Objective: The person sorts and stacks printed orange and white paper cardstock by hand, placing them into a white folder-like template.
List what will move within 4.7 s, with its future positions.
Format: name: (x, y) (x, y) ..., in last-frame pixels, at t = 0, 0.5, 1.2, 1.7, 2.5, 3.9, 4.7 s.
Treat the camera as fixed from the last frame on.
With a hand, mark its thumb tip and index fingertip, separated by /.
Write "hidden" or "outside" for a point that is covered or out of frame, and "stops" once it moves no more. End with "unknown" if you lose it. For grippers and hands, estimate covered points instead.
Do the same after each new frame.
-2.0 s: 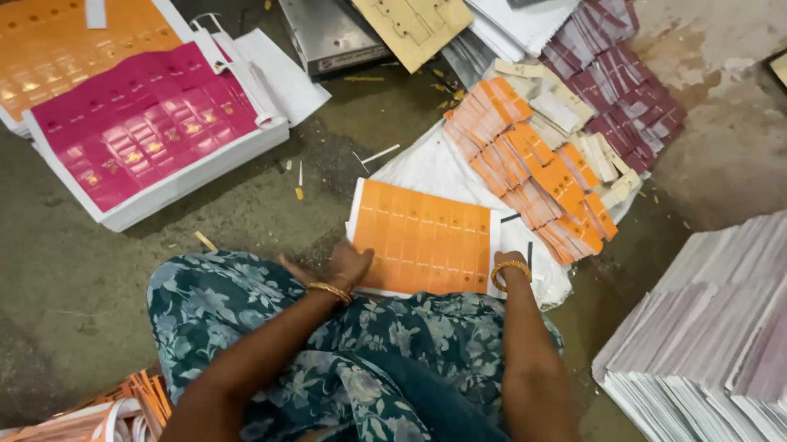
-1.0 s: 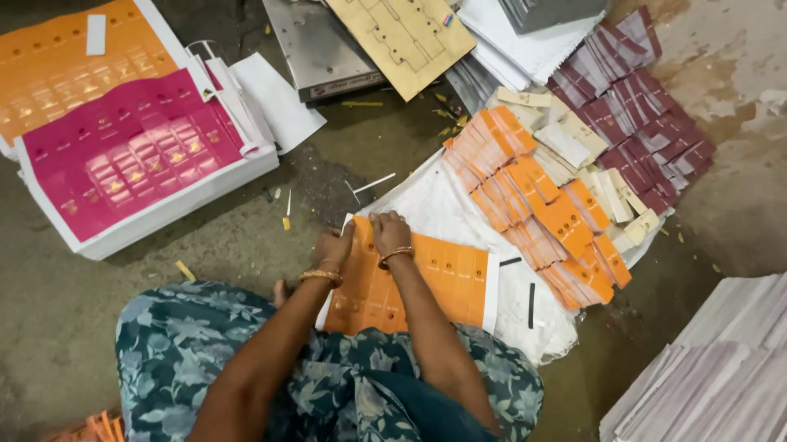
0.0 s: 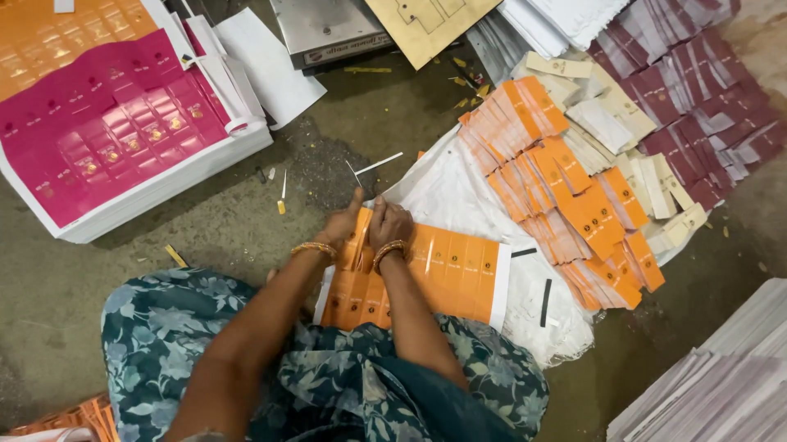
stack of orange die-cut sheets with white borders: (417, 274) (416, 274) (413, 282) (411, 290) (410, 282) (412, 299) (420, 289)
bundle of orange tags: (355, 239) (352, 236) (343, 259) (341, 265) (333, 250) (652, 319) (644, 278)
left hand: (360, 191)/(363, 223) (353, 192)/(360, 218) (349, 204)/(357, 216) (310, 219)/(315, 224) (375, 322)/(397, 289) (378, 288)/(378, 260) (378, 270)/(361, 239)
right hand: (379, 197)/(376, 210) (375, 197)/(378, 210) (335, 251)/(346, 244) (334, 263)/(344, 253) (334, 257)/(335, 243) (658, 323)/(668, 328) (625, 291)/(648, 311)

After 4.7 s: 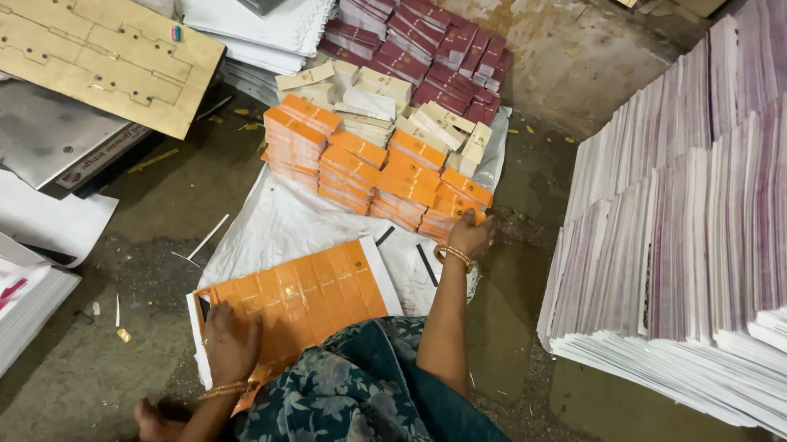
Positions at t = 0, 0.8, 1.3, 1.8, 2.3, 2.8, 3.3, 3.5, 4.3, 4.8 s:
stack of orange die-cut sheets with white borders: (296, 313) (289, 313) (301, 313) (300, 314) (299, 313) (294, 314) (290, 331) stops
bundle of orange tags: hidden hidden hidden (260, 310) (249, 313) (236, 310) (243, 311) (245, 315) (316, 275) (319, 278)
left hand: (260, 321)/(228, 304) (227, 308)/(220, 308) (235, 292)/(237, 309) (209, 284)/(234, 306) (228, 280)/(241, 303) (210, 277)/(241, 296) (214, 284)/(245, 289) (230, 292)/(245, 287) (262, 312)/(261, 294) (304, 283)/(298, 275)
right hand: (470, 211)/(495, 215) (252, 291)/(249, 268) (244, 272)/(262, 276) (249, 269)/(267, 282) (233, 269)/(245, 280) (233, 267)/(243, 279) (220, 283)/(232, 276) (233, 321)/(240, 307) (338, 258)/(340, 252) (356, 259)/(347, 249)

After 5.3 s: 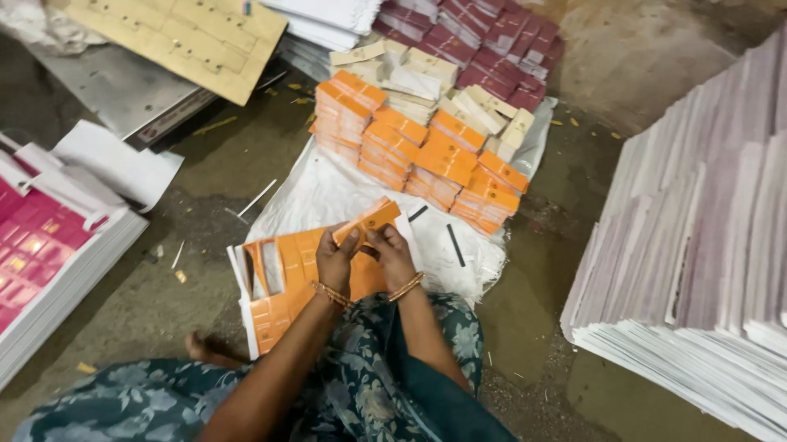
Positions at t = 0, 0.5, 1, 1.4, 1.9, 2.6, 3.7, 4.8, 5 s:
bundle of orange tags: (366, 222) (355, 237) (477, 193) (490, 188) (388, 258) (381, 274) (396, 286) (502, 178) (498, 175)
left hand: (355, 232)/(351, 226) (341, 226)/(340, 224) (333, 233)/(335, 230) (312, 263)/(300, 249) (394, 269)/(384, 233) (385, 279)/(378, 264) (393, 288)/(383, 272) (318, 300)/(302, 274) (318, 300)/(301, 275)
right hand: (373, 231)/(369, 228) (363, 242)/(361, 240) (485, 203)/(492, 203) (509, 195)/(513, 186) (391, 257)/(393, 236) (391, 266)/(402, 237) (403, 283)/(406, 256) (524, 183)/(525, 176) (522, 178)/(521, 176)

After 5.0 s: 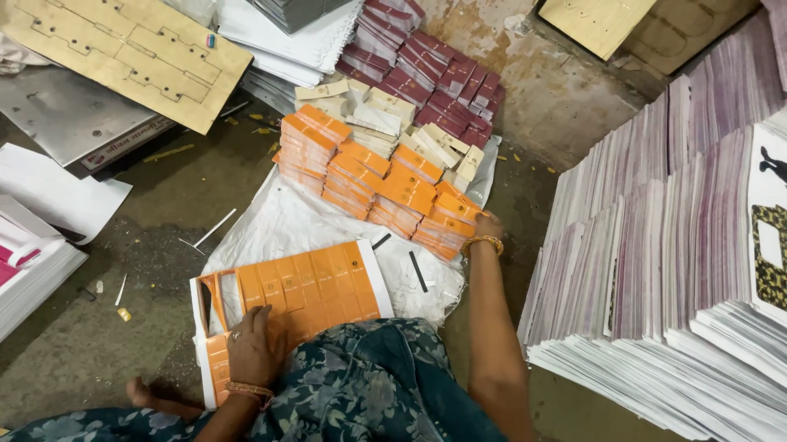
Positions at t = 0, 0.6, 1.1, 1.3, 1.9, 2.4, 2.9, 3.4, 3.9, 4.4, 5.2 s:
stack of orange die-cut sheets with white borders: (294, 317) (294, 317) (294, 317) (294, 317) (294, 317) (294, 317) (294, 317) (294, 317) (294, 317) (294, 294) (302, 287)
left hand: (284, 332)/(266, 307) (282, 330)/(266, 305) (284, 329)/(267, 305) (284, 327)/(267, 304) (284, 327)/(266, 304) (284, 329)/(266, 306) (283, 331)/(264, 309) (280, 329)/(261, 307) (275, 325)/(257, 304) (267, 291)/(237, 279) (243, 253)/(259, 277)
right hand: (477, 210)/(476, 209) (474, 208)/(476, 216) (472, 220)/(491, 217) (476, 225)/(496, 218) (475, 222)/(495, 216) (479, 214)/(492, 196) (471, 194)/(469, 193) (477, 180)/(475, 178) (462, 191)/(469, 189) (353, 222)/(353, 222) (273, 248)/(281, 250)

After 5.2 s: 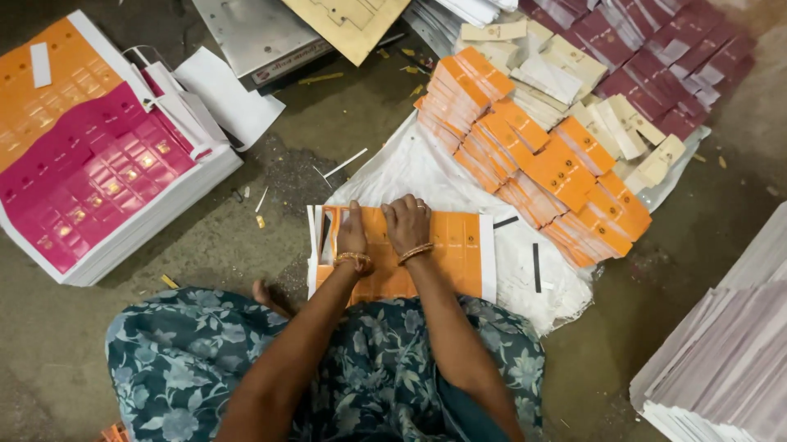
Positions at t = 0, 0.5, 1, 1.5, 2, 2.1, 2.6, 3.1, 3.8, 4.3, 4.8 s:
stack of orange die-cut sheets with white borders: (401, 260) (410, 267) (410, 273) (406, 278) (411, 265) (411, 265) (411, 265) (403, 276) (405, 272) stops
bundle of orange tags: hidden (370, 242) (375, 248) (364, 255) (369, 239) (369, 257) (382, 241) (359, 274) (360, 235) (341, 271) (385, 243)
left hand: (356, 202)/(364, 228) (351, 208)/(365, 231) (371, 210)/(375, 227) (368, 220)/(374, 230) (354, 222)/(373, 226) (361, 225)/(370, 222) (368, 289)/(372, 280) (397, 312)/(409, 306) (389, 326)/(423, 306) (399, 331)/(428, 300) (395, 329)/(419, 305)
right hand: (384, 206)/(392, 209) (389, 207)/(394, 213) (388, 208)/(393, 214) (387, 209)/(393, 213) (367, 247)/(374, 235) (374, 264)/(370, 250) (371, 250)/(375, 238) (360, 284)/(357, 263) (356, 233)/(372, 248) (351, 279)/(352, 267) (383, 236)/(383, 247)

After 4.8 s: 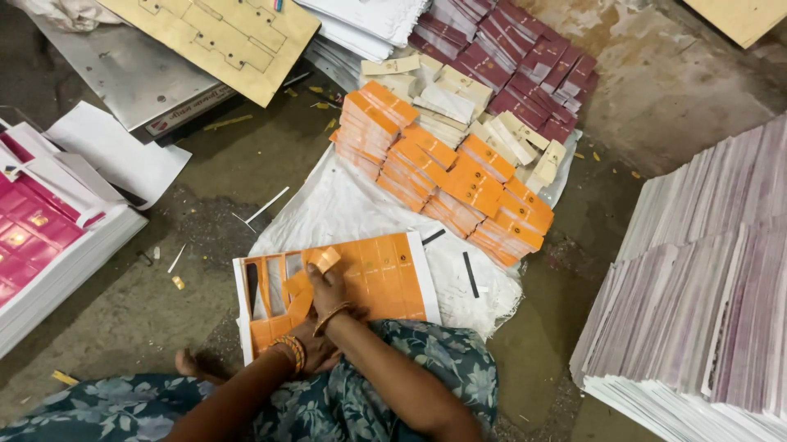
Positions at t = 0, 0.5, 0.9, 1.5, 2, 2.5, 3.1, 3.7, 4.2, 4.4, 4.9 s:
stack of orange die-cut sheets with white borders: (338, 295) (344, 285) (329, 294) (318, 326) stops
bundle of orange tags: (311, 273) (317, 264) (374, 223) (328, 281) (304, 288) (337, 286) (343, 280) (324, 281) (449, 205) (467, 185) (466, 188)
left hand: (336, 358)/(357, 328) (346, 347)/(365, 317) (338, 350)/(364, 315) (270, 272)/(311, 263) (318, 295)/(306, 274) (327, 295)/(313, 264) (337, 288)/(336, 272) (314, 285)/(308, 284) (296, 291)/(291, 285) (295, 300)/(285, 292) (317, 300)/(296, 283)
right hand: (308, 265)/(310, 277) (311, 256)/(316, 266) (401, 205)/(385, 212) (320, 284)/(321, 275) (315, 309)/(309, 298) (348, 283)/(349, 278) (356, 278)/(347, 269) (356, 276)/(356, 262) (466, 213)/(465, 208) (505, 179)/(502, 179) (504, 178)/(508, 188)

